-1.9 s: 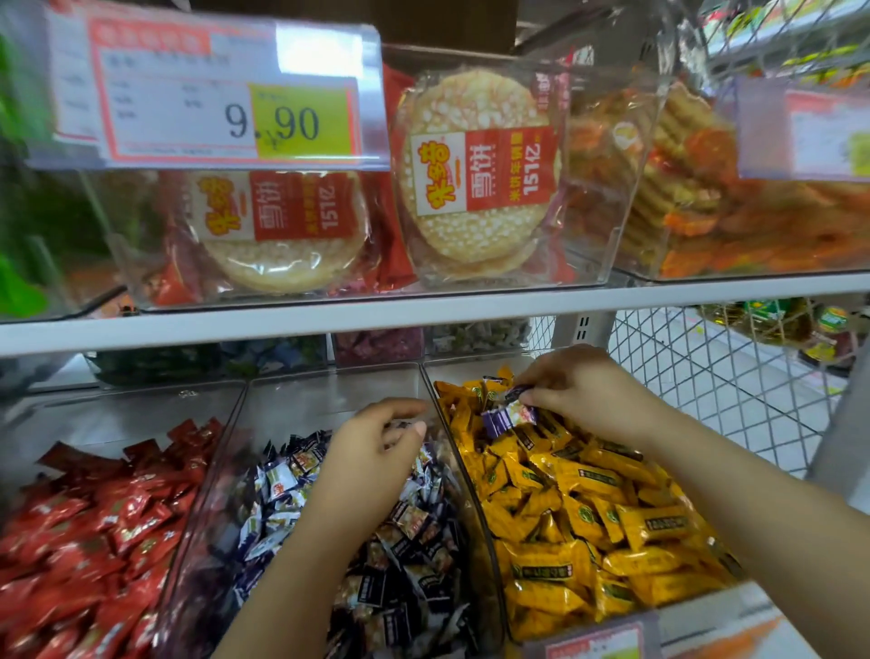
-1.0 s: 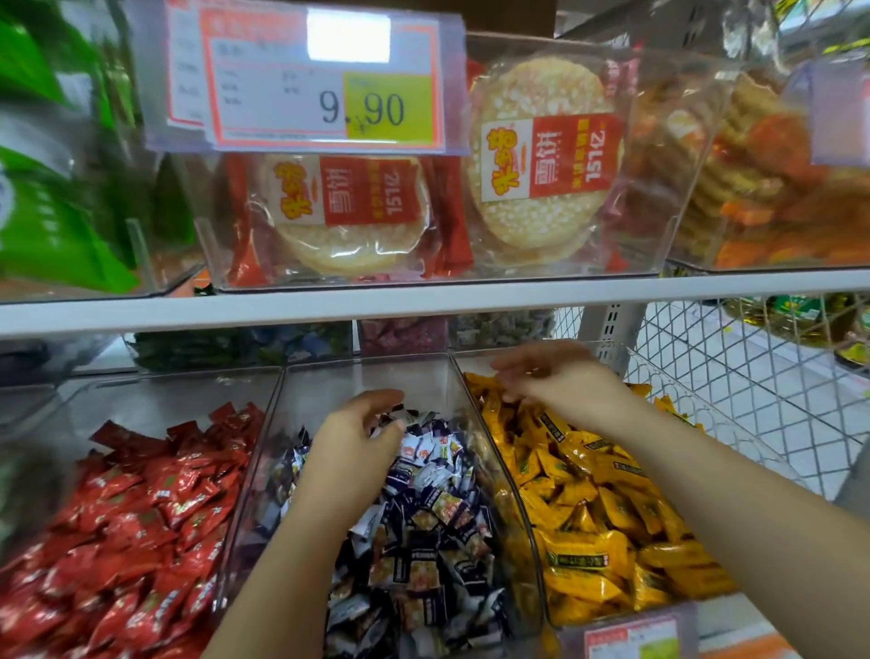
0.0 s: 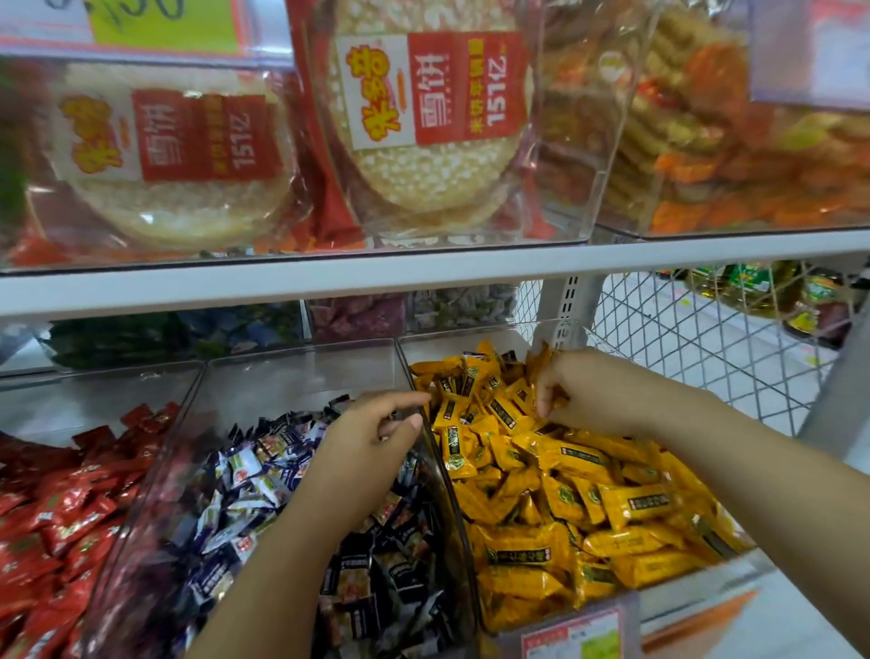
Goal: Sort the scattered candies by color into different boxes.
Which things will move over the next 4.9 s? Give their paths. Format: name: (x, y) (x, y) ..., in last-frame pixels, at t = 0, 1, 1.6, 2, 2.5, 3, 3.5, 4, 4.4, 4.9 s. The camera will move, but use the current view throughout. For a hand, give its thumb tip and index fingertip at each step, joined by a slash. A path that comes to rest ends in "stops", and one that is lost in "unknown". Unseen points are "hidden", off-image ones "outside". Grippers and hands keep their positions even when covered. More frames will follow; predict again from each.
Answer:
purple and white wrapped candy: hidden hidden hidden hidden (450, 425) (447, 414) (454, 396) hidden hidden hidden
left hand: (418, 408)/(437, 385) (391, 397)/(411, 380) (353, 407)/(372, 392) (419, 411)/(438, 392) (418, 418)/(437, 396) (416, 413)/(433, 393) (395, 402)/(414, 387) (343, 385)/(363, 364) (415, 425)/(449, 411) (416, 424)/(452, 411)
right hand: (545, 407)/(534, 417) (479, 352)/(477, 351) (456, 385)/(434, 370) (445, 467)/(429, 415) (513, 467)/(509, 435) (451, 418)/(439, 403) (455, 391)/(446, 375) (433, 364)/(412, 341) (466, 461)/(441, 447) (510, 441)/(494, 440)

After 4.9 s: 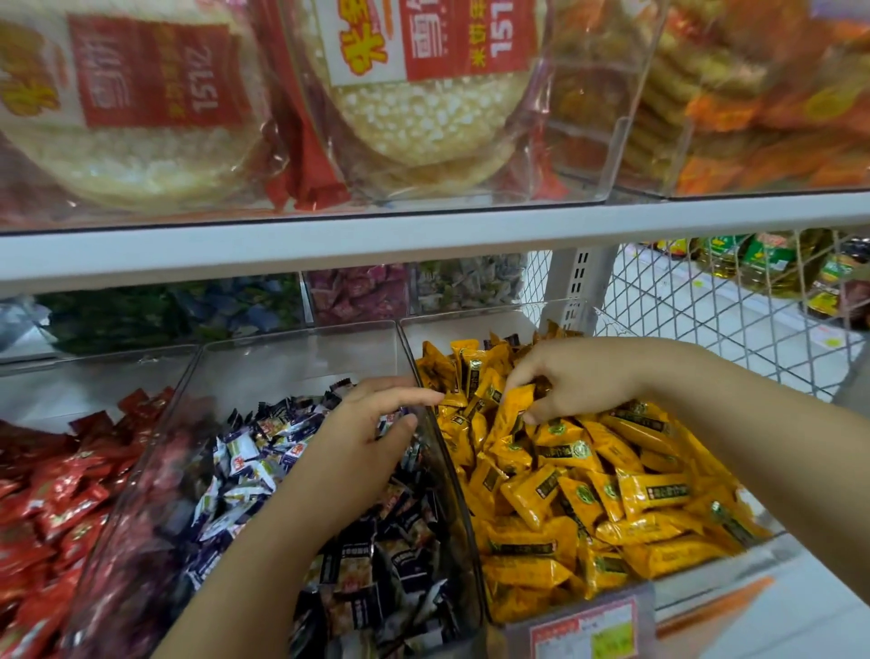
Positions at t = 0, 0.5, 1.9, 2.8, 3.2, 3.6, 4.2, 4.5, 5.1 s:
red wrapped candy: hidden hidden (469, 366) (473, 357) (479, 356) (380, 339) hidden hidden hidden
left hand: (418, 409)/(455, 395) (417, 397)/(452, 388) (415, 408)/(448, 390) (482, 360)/(488, 354) (471, 350)/(485, 362) (364, 335)/(359, 339) (15, 472)/(15, 450) (201, 390)/(228, 376) (505, 373)/(526, 360)
right hand: (517, 425)/(500, 424) (423, 399)/(415, 359) (506, 427)/(474, 404) (544, 416)/(510, 405) (559, 411)/(541, 418) (506, 392)/(489, 388) (422, 438)/(416, 426) (493, 403)/(475, 379) (581, 408)/(559, 369)

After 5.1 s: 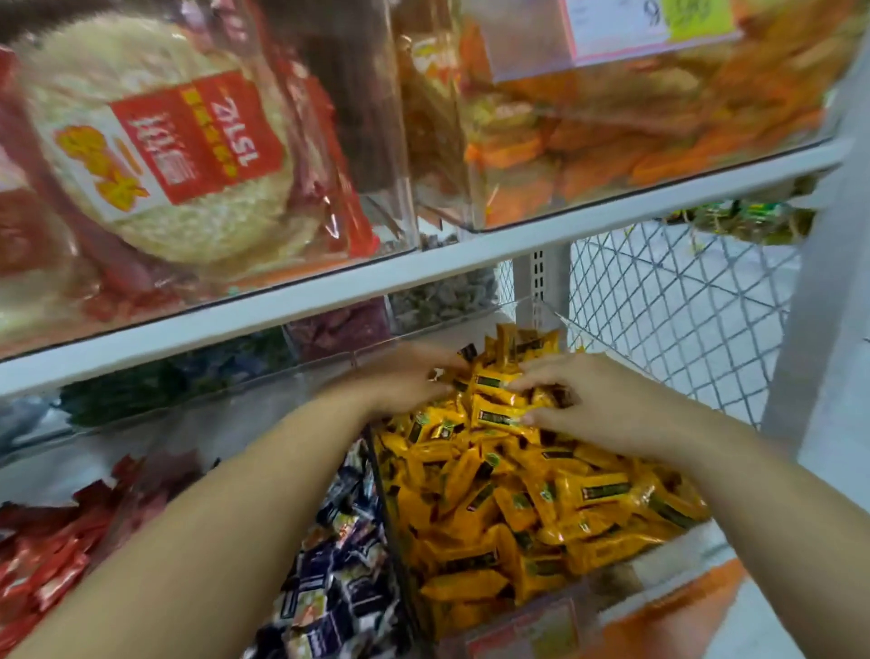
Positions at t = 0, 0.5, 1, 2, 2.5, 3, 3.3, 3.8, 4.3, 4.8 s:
red wrapped candy: hidden hidden hidden (451, 398) (451, 398) (451, 398) (447, 397) (347, 355) hidden hidden
left hand: (454, 387)/(476, 370) (393, 405)/(419, 415) (441, 397)/(467, 403) (419, 393)/(461, 386) (415, 399)/(464, 384) (419, 386)/(461, 384) (430, 394)/(456, 393) (357, 359)/(373, 335) (7, 535)/(23, 496) (253, 415)/(276, 389)
right hand: (514, 415)/(496, 377) (491, 415)/(485, 389) (485, 425)/(479, 409) (487, 429)/(483, 418) (486, 431)/(481, 420) (488, 429)/(481, 419) (487, 429)/(483, 421) (459, 412)/(454, 392) (337, 465)/(347, 447) (444, 429)/(433, 412)

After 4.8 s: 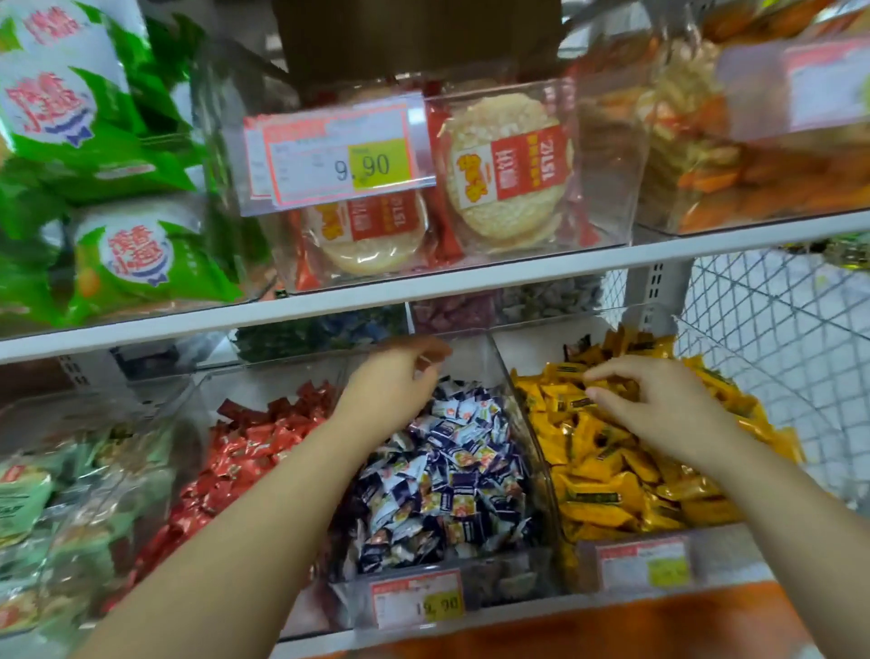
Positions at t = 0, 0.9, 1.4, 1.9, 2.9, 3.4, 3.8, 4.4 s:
dark purple wrapped candy: (576, 348) (577, 343) (464, 353) hidden hidden hidden hidden hidden
red wrapped candy: hidden hidden hidden hidden hidden (616, 359) (616, 359) (561, 344)
left hand: (437, 357)/(449, 342) (571, 344)/(571, 334) (463, 361)/(459, 347) (523, 370)/(532, 354) (521, 368)/(532, 356) (522, 365)/(533, 357) (521, 365)/(534, 358) (467, 361)/(480, 346)
right hand: (587, 391)/(576, 377) (639, 373)/(628, 362) (617, 359)/(604, 350) (558, 370)/(545, 352) (622, 339)/(618, 308) (647, 409)/(634, 388) (625, 361)/(616, 354) (560, 343)/(554, 340)

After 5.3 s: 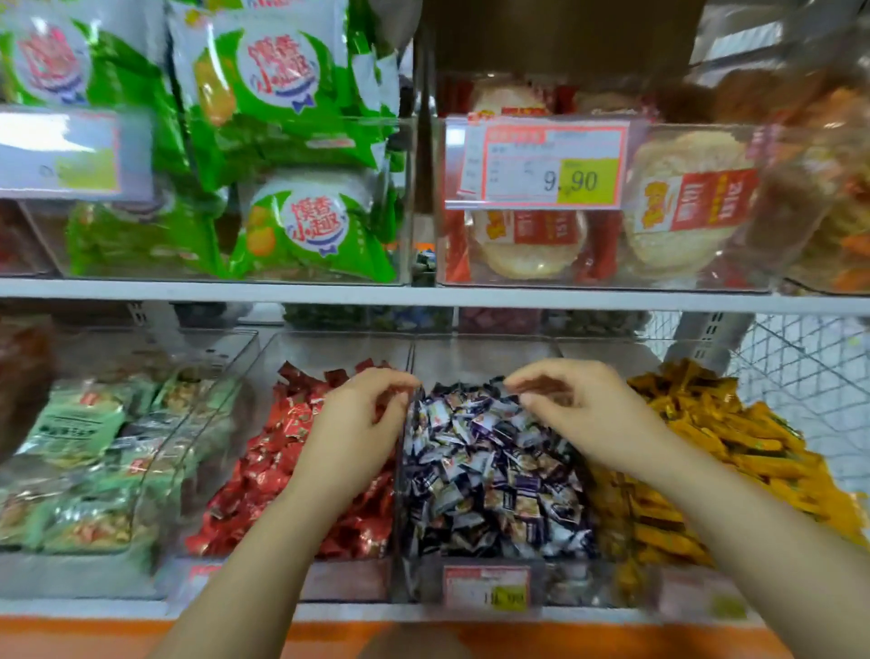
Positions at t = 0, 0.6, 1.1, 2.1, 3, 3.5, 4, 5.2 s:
left hand: (410, 391)/(430, 378) (594, 403)/(608, 388) (579, 412)/(606, 399) stops
right hand: (527, 394)/(507, 385) (642, 480)/(602, 431) (624, 392)/(602, 363) (645, 417)/(618, 410) (685, 386)/(687, 370) (607, 427)/(581, 405) (625, 405)/(596, 382) (638, 477)/(636, 496)

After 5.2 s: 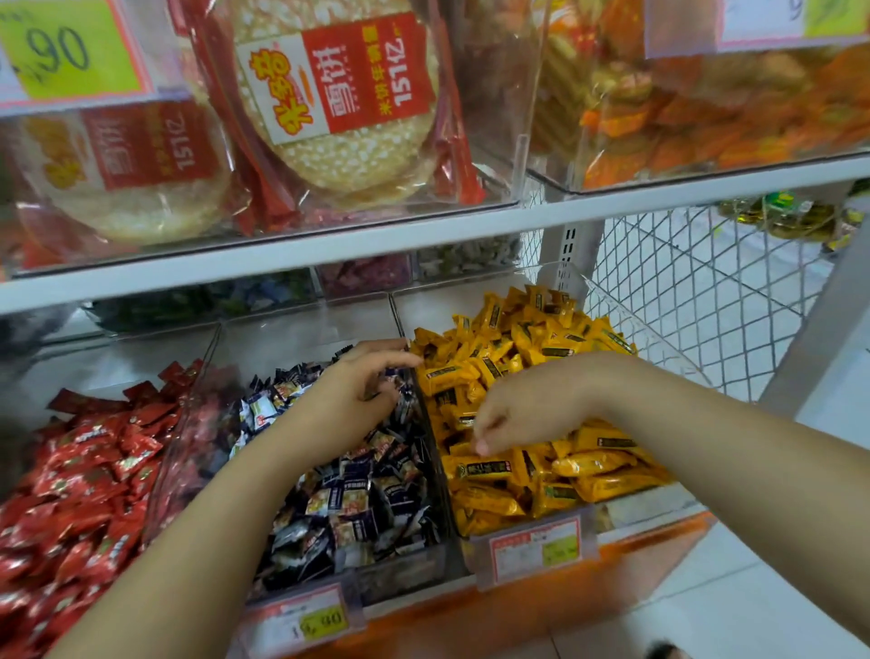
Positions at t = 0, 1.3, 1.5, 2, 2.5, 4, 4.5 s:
handful of yellow wrapped candies: hidden (615, 436) (602, 443) (545, 423) hidden hidden hidden
left hand: (401, 385)/(430, 358) (600, 451)/(623, 411) (579, 488)/(600, 419) (478, 434)/(490, 411) (588, 377)/(614, 354) (575, 423)/(559, 418) (528, 442)/(545, 417)
right hand: (467, 439)/(473, 456) (636, 472)/(611, 402) (614, 472)/(588, 398) (585, 493)/(552, 424) (616, 452)/(602, 403) (638, 378)/(630, 356) (621, 418)/(612, 388)

